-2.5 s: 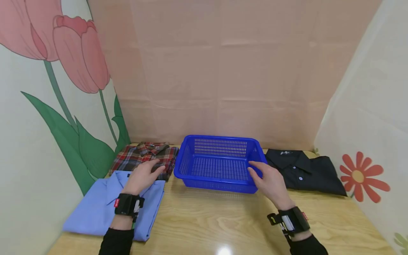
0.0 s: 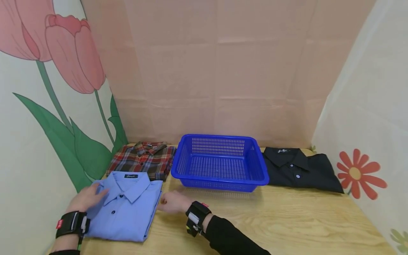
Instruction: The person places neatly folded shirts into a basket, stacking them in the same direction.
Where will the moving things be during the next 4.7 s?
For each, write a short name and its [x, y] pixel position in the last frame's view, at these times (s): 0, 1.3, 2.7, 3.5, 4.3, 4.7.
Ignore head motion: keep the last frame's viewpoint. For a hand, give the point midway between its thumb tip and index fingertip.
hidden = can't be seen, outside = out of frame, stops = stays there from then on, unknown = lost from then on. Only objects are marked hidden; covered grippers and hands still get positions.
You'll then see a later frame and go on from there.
light blue folded shirt: [124, 205] [125, 205] [135, 180] [154, 164] [169, 157] [174, 159]
left hand: [113, 186] [115, 194] [125, 174] [139, 155] [150, 148] [156, 146]
right hand: [171, 208] [157, 202] [165, 173] [187, 152] [203, 147] [202, 150]

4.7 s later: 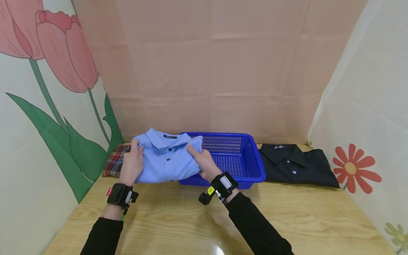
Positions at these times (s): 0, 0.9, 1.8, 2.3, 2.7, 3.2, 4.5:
light blue folded shirt: [168, 157] [188, 153] [208, 152] [211, 154] [214, 155] [214, 157] [215, 160]
left hand: [152, 145] [173, 141] [199, 146] [203, 149] [208, 154] [207, 160] [207, 158]
right hand: [198, 148] [218, 148] [240, 149] [244, 152] [249, 155] [248, 160] [244, 161]

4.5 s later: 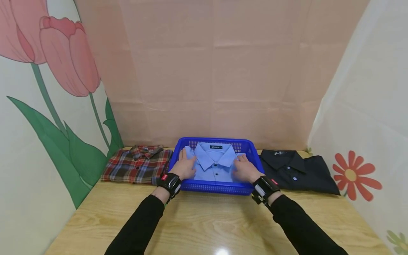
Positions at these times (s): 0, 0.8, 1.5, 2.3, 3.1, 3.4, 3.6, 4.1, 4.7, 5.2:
left hand: [207, 163] [213, 173] [213, 170] [206, 162] [200, 162] [198, 162] [196, 161] [181, 159] [160, 164] [152, 171]
right hand: [244, 166] [240, 178] [241, 172] [228, 162] [216, 164] [211, 166] [210, 167] [195, 172] [178, 188] [173, 199]

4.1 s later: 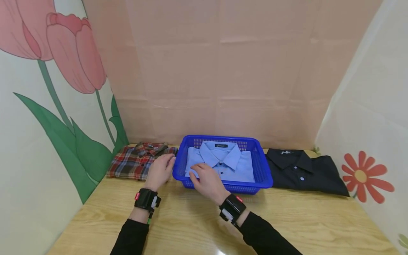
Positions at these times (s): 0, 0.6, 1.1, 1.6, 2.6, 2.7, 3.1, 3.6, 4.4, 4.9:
red plaid folded shirt: [142, 161] [142, 161] [142, 161] [142, 161] [141, 166] [141, 167] [142, 167] [141, 168] [142, 174] [142, 176]
left hand: [185, 157] [165, 162] [157, 169] [155, 172] [154, 178] [154, 177] [141, 169] [132, 174] [129, 176] [132, 178]
right hand: [200, 171] [182, 187] [178, 197] [174, 192] [172, 182] [172, 182] [174, 184] [174, 184] [176, 183] [169, 181]

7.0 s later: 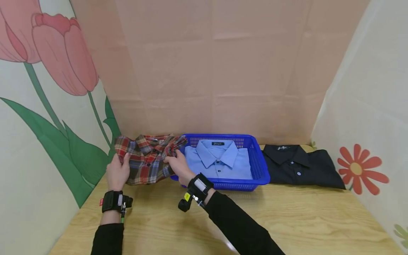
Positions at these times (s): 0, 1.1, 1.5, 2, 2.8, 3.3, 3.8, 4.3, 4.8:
red plaid folded shirt: [147, 159] [156, 155] [165, 152] [177, 152] [194, 154] [201, 154] [211, 155] [217, 157] [217, 158]
left hand: [136, 158] [146, 149] [152, 148] [165, 149] [180, 151] [189, 151] [197, 153] [205, 157] [205, 157]
right hand: [181, 153] [192, 149] [199, 145] [215, 146] [230, 153] [236, 149] [247, 148] [252, 152] [253, 158]

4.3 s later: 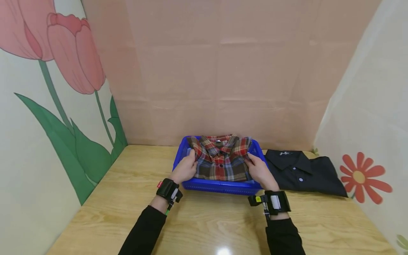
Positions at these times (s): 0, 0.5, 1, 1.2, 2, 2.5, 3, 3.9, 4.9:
left hand: [207, 159] [208, 159] [206, 158] [202, 154] [215, 165] [217, 165] [222, 165] [246, 170] [266, 174]
right hand: [254, 156] [255, 161] [260, 159] [257, 159] [242, 168] [242, 167] [251, 159] [301, 165] [327, 173]

